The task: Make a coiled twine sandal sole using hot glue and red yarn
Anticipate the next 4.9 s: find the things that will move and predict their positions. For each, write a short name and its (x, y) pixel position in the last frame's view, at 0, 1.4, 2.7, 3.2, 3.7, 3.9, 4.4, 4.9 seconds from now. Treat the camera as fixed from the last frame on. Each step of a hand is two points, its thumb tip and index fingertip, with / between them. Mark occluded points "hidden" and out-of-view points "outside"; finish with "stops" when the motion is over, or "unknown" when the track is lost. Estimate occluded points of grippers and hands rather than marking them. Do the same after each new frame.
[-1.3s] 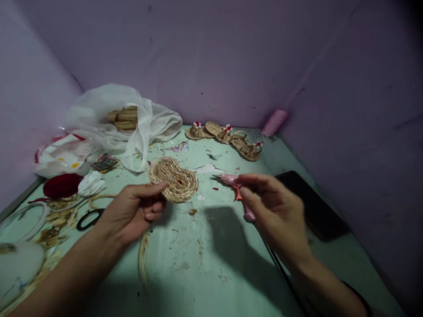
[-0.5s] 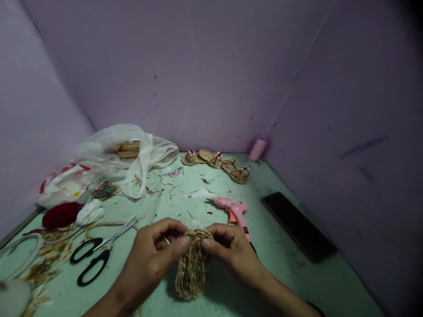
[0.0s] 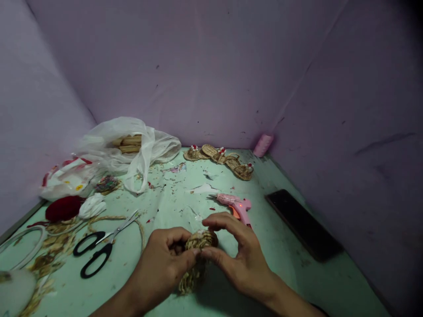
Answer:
coiled twine sandal sole: (197, 257) (193, 230) (195, 253) (195, 254) (198, 252) (199, 252) (205, 258) (199, 260)
left hand: (203, 252)/(199, 257) (198, 248)/(201, 237) (176, 259)/(197, 261) (178, 252)/(184, 265) (156, 212)/(154, 215) (175, 227)/(180, 210) (193, 254)/(194, 273) (193, 259)/(191, 284)
right hand: (204, 249)/(205, 227) (194, 281)/(193, 225) (208, 255)/(198, 253) (211, 258)/(199, 254) (205, 239)/(203, 238) (205, 239)/(202, 233) (218, 244)/(215, 245) (218, 253)/(206, 253)

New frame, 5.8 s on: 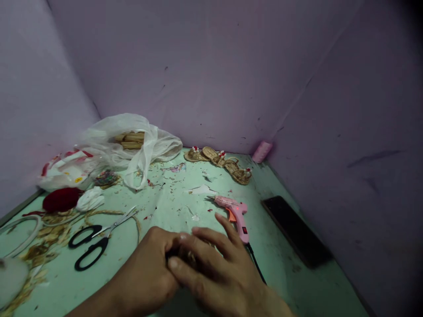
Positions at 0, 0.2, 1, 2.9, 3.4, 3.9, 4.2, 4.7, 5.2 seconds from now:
coiled twine sandal sole: (195, 253) (195, 253) (191, 267) hidden hidden outside outside outside outside
left hand: (189, 266)/(180, 274) (180, 252)/(171, 258) (182, 252)/(168, 255) (98, 266)/(100, 284) outside/(228, 307) (173, 212)/(162, 185) (215, 314)/(228, 275) (187, 221)/(184, 197) (208, 299)/(214, 254)
right hand: (190, 281)/(172, 269) (205, 286)/(199, 299) (264, 206)/(258, 238) unknown

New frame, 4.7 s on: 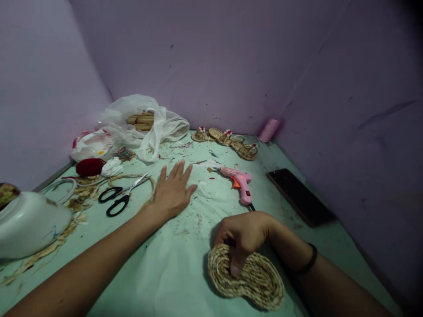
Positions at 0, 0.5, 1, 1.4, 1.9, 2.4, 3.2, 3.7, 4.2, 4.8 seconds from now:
coiled twine sandal sole: (246, 276) (252, 278) (220, 216) (215, 197) (221, 198) stops
left hand: (194, 185)/(191, 166) (213, 239)/(218, 210) (211, 302)/(220, 297) (184, 214)/(191, 212) (198, 224)/(202, 233) (181, 196)/(179, 208) (190, 223)/(189, 230) (182, 220)/(182, 226) (180, 224)/(178, 231) (169, 237)/(179, 241)
right hand: (233, 285)/(232, 274) (247, 305)/(242, 279) (214, 203)/(212, 201) (206, 232)/(198, 220) (214, 249)/(204, 250) (213, 247)/(203, 251) (216, 252)/(209, 255) stops

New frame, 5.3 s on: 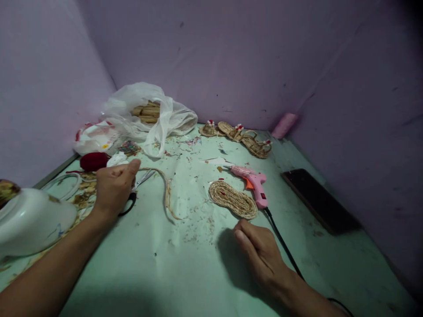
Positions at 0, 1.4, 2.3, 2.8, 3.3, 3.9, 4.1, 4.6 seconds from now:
coiled twine sandal sole: (233, 199) (221, 202) (181, 214) (158, 179) (176, 196) (209, 233) stops
left hand: (140, 164)/(132, 184) (203, 205)/(204, 213) (174, 196)/(175, 191) (145, 177)/(145, 173) (164, 187)/(160, 192) (203, 212)/(206, 211) (222, 214)/(228, 221) (218, 219)/(222, 231)
right hand: (239, 234)/(244, 252) (210, 215)/(220, 190) (240, 187)/(229, 184) unknown

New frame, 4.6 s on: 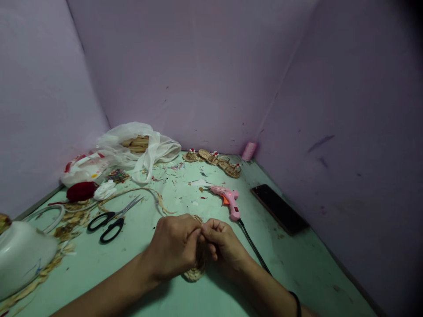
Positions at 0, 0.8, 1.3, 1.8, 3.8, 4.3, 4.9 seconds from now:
loose length of twine: (151, 191) (151, 191) (151, 191) (151, 191) (128, 168) (161, 140) (191, 157)
left hand: (198, 230)/(202, 240) (173, 201)/(171, 212) (197, 221)/(204, 226) (179, 209)/(179, 215) (113, 140)/(123, 138) (166, 154)/(169, 141) (101, 230)/(122, 221)
right hand: (202, 225)/(205, 236) (213, 211)/(204, 222) (212, 213)/(204, 222) (215, 216)/(206, 214) (231, 208)/(234, 214) (245, 196)/(249, 214) unknown

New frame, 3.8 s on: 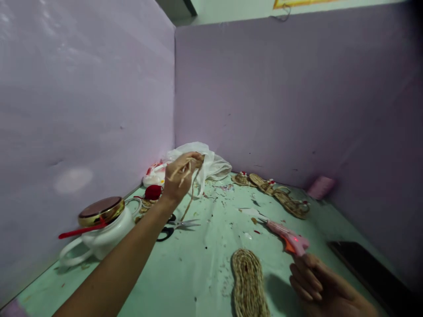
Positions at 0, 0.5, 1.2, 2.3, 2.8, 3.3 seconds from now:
pink hot glue gun: (291, 240) (291, 240) hidden (314, 237) (294, 220) (294, 224)
loose length of twine: (194, 180) (216, 158) (243, 179) stops
black-handled scissors: (173, 226) (173, 226) (183, 224) hidden (175, 217) (174, 216)
left hand: (198, 159)/(203, 158) (226, 174)/(229, 161) (167, 229)/(179, 226) unknown
right hand: (313, 262)/(316, 273) (336, 254)/(344, 283) unknown

